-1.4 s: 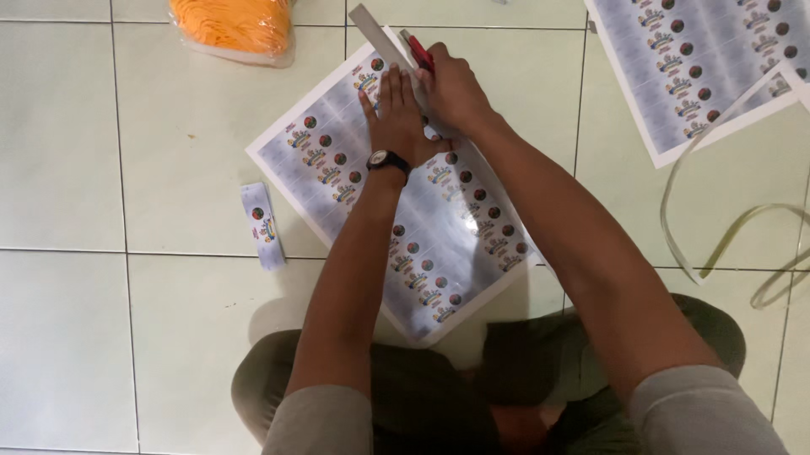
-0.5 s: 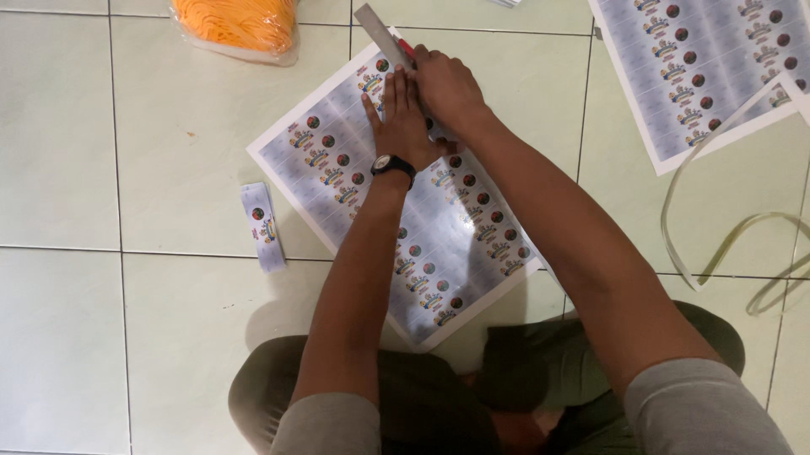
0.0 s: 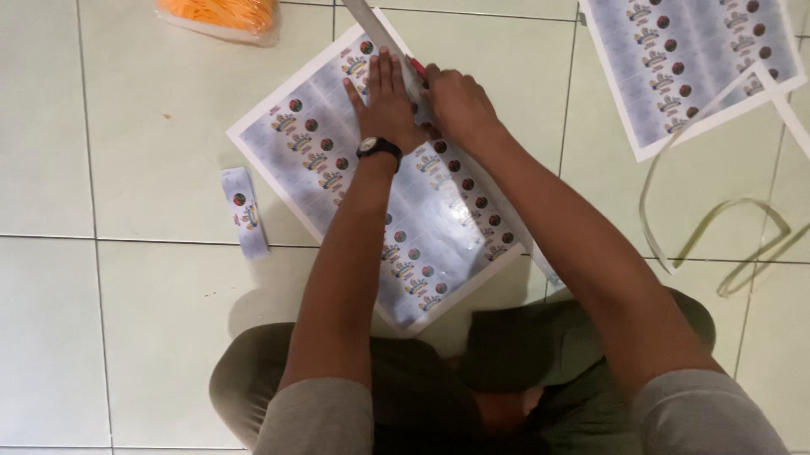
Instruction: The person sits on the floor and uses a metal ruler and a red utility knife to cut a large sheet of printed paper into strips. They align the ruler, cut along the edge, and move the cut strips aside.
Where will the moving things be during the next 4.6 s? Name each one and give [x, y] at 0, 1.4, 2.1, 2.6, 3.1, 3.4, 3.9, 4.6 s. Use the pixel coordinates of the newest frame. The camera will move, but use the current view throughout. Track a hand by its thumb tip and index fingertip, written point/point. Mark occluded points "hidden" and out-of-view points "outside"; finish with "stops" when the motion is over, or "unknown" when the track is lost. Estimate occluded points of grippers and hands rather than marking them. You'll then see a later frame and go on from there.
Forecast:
large printed label sheet: [383, 181] [383, 181] [383, 181] [388, 184] [420, 172] [438, 171] [446, 157] [444, 147]
long metal ruler: [448, 133] [451, 137] [453, 134] [438, 122] [445, 125] [416, 140] stops
red utility knife: [420, 71] [540, 241] [557, 256] [535, 228] [529, 239] [500, 247] [502, 242] [488, 248]
left hand: [441, 131]/[391, 55] [452, 134]/[392, 56] [450, 136]/[389, 55] [429, 139]/[380, 64] [414, 198]/[365, 133] [423, 188]/[387, 130] [431, 173]/[377, 112] [420, 137]/[365, 77]
right hand: [426, 96]/[434, 85] [548, 267]/[551, 244] [561, 279]/[569, 271] [533, 258]/[548, 249] [531, 259]/[542, 238] [510, 265]/[511, 244] [505, 257]/[512, 239] [507, 257]/[505, 233]

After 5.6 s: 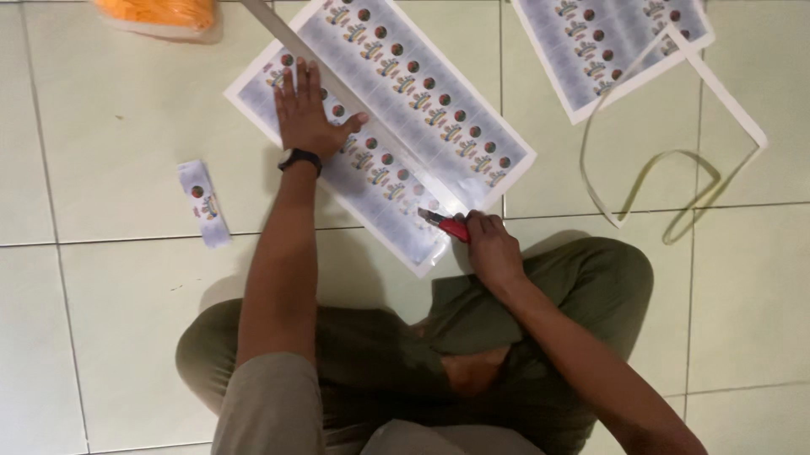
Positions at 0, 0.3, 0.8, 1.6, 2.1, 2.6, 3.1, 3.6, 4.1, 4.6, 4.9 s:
red utility knife: [449, 226] [451, 231] [454, 230] [454, 228] [454, 228] [454, 227] [456, 227] [458, 226] [459, 225] [473, 213] [419, 103]
left hand: [367, 116]/[312, 62] [371, 118]/[312, 63] [371, 120]/[313, 63] [368, 118]/[311, 62] [370, 118]/[312, 63] [369, 116]/[312, 61] [370, 117]/[314, 61] [371, 118]/[313, 61] [372, 120]/[312, 61] [374, 132]/[306, 57] [375, 131]/[304, 55]
right hand: [470, 235]/[470, 222] [471, 241]/[473, 222] [476, 238]/[475, 221] [478, 235]/[476, 217] [478, 236]/[475, 219] [480, 236]/[475, 221] [474, 236]/[469, 220] [481, 236]/[477, 216] [485, 238]/[475, 219] [477, 229]/[478, 209] [414, 116]/[420, 101]

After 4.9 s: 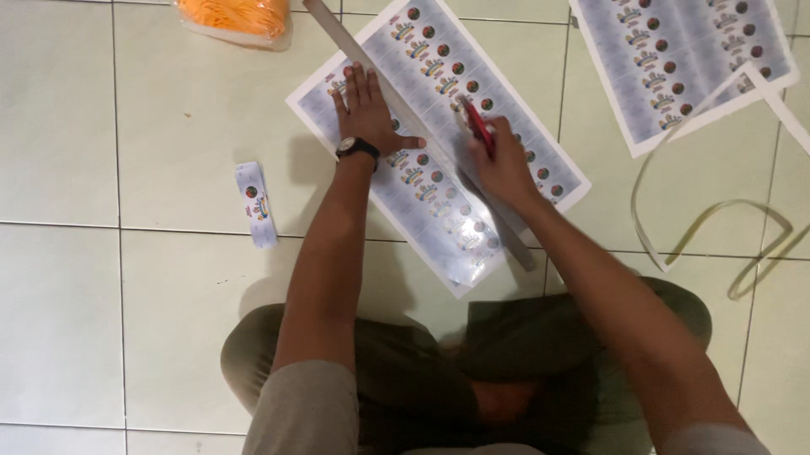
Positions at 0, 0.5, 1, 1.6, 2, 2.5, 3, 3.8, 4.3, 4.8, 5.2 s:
large printed label sheet: [438, 144] [438, 144] [438, 144] [438, 144] [438, 144] [438, 144] [438, 144] [438, 144] [440, 139] [440, 167] [428, 165]
long metal ruler: [419, 133] [423, 133] [422, 134] [423, 135] [420, 135] [420, 132] [419, 132] [422, 134] [422, 133] [428, 144] [451, 118]
red utility knife: [478, 126] [386, 56] [381, 57] [384, 68] [429, 127] [490, 200] [534, 250] [548, 238] [530, 226] [526, 237] [555, 237]
left hand: [428, 148]/[367, 69] [424, 146]/[366, 69] [424, 147]/[371, 67] [427, 147]/[369, 71] [426, 147]/[367, 71] [428, 147]/[366, 69] [428, 147]/[365, 68] [426, 149]/[365, 69] [453, 209]/[396, 160] [418, 225]/[397, 165] [404, 202]/[408, 149]
right hand: [472, 139]/[480, 125] [387, 70]/[392, 65] [385, 69]/[388, 65] [395, 92]/[394, 76] [440, 149]/[438, 136] [501, 229]/[501, 202] [549, 279]/[547, 249] [543, 264]/[559, 259] [524, 252]/[536, 241] [516, 258]/[532, 249] [541, 249]/[551, 250]

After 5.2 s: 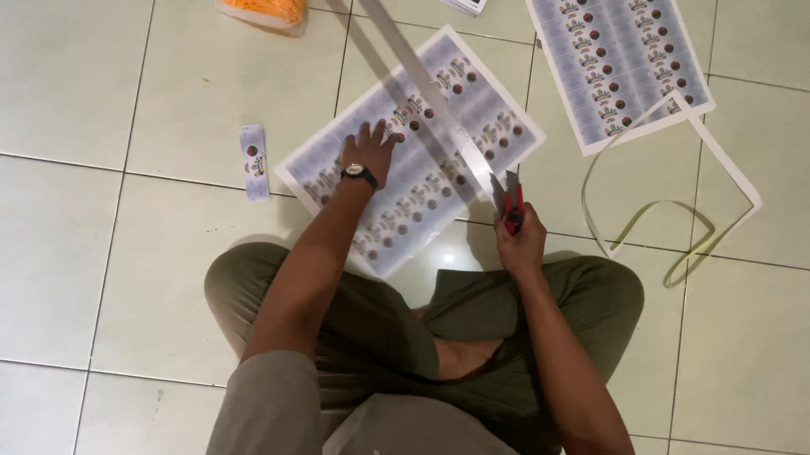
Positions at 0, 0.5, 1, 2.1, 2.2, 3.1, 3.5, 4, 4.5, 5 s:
large printed label sheet: [411, 152] [431, 173] [400, 159] [388, 150] stops
long metal ruler: [432, 96] [473, 99] [434, 113] [430, 108] [427, 102] [426, 106] [425, 109] [425, 108] [426, 100] [427, 102]
red utility knife: [513, 206] [527, 202] [508, 203] [491, 204] [493, 205] [491, 210] [491, 210] [492, 209] [516, 205] [509, 208]
left hand: [387, 181]/[395, 134] [421, 197]/[435, 151] [407, 175]/[378, 113] [392, 169]/[358, 108] [392, 169]/[357, 107] [414, 82]/[377, 44] [413, 83]/[381, 46] stops
right hand: [500, 216]/[509, 217] [511, 214]/[517, 218] [493, 217]/[502, 219] [498, 222]/[501, 200] [502, 223]/[504, 201] [501, 232]/[501, 203] [500, 233]/[499, 203] [500, 232]/[499, 204] [500, 222]/[511, 222] [502, 224]/[509, 221]

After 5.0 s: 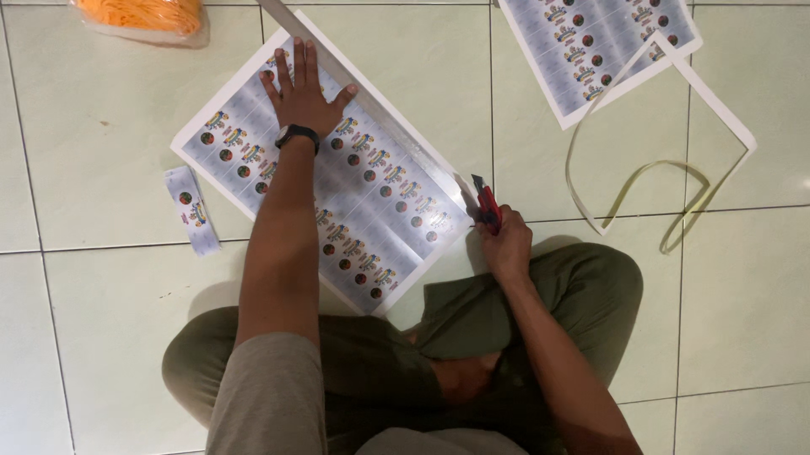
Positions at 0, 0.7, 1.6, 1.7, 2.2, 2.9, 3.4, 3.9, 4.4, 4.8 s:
red utility knife: [487, 206] [491, 205] [485, 205] [485, 205] [489, 205] [488, 206] [488, 205] [482, 203] [368, 60] [326, 36]
left hand: [356, 84]/[309, 42] [356, 85]/[309, 43] [355, 86]/[307, 43] [355, 86]/[308, 42] [356, 86]/[309, 43] [361, 92]/[309, 42] [362, 92]/[308, 42] [366, 106]/[305, 43] [371, 106]/[301, 40] [374, 106]/[307, 41]
right hand: [483, 226]/[490, 221] [482, 226]/[489, 217] [483, 226]/[488, 223] [483, 226]/[490, 221] [483, 225]/[490, 220] [483, 225]/[491, 221] [480, 223]/[492, 222] [480, 222]/[488, 222] [366, 75]/[371, 56] [333, 53]/[328, 34]

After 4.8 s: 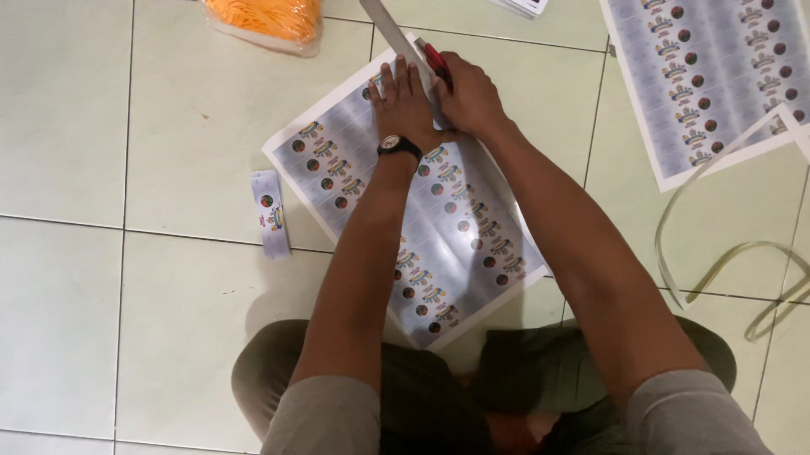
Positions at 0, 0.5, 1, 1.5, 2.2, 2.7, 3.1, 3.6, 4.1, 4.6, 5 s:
large printed label sheet: [411, 197] [411, 197] [411, 197] [411, 197] [411, 197] [411, 197] [411, 197] [412, 198] [422, 199] [422, 203] [407, 217]
long metal ruler: [464, 149] [467, 149] [469, 148] [467, 142] [472, 148] [474, 145] [472, 150] [459, 138] [467, 159] [476, 150] [492, 147]
red utility knife: [435, 62] [429, 61] [444, 86] [512, 192] [570, 275] [573, 278] [582, 270] [554, 253] [565, 267] [577, 265] [566, 260]
left hand: [463, 136]/[411, 62] [460, 134]/[411, 62] [451, 124]/[411, 63] [457, 134]/[407, 61] [460, 136]/[407, 62] [460, 137]/[407, 63] [460, 135]/[406, 66] [446, 228]/[391, 179] [441, 241]/[417, 166] [425, 253]/[438, 177] [404, 263]/[429, 196]
right hand: [439, 80]/[437, 60] [435, 83]/[434, 71] [453, 112]/[456, 99] [518, 214]/[520, 194] [578, 302]/[577, 272] [579, 304]/[581, 272] [579, 288]/[584, 273] [549, 280]/[566, 264] [551, 292]/[567, 279] [566, 283]/[580, 268] [558, 279]/[573, 269]

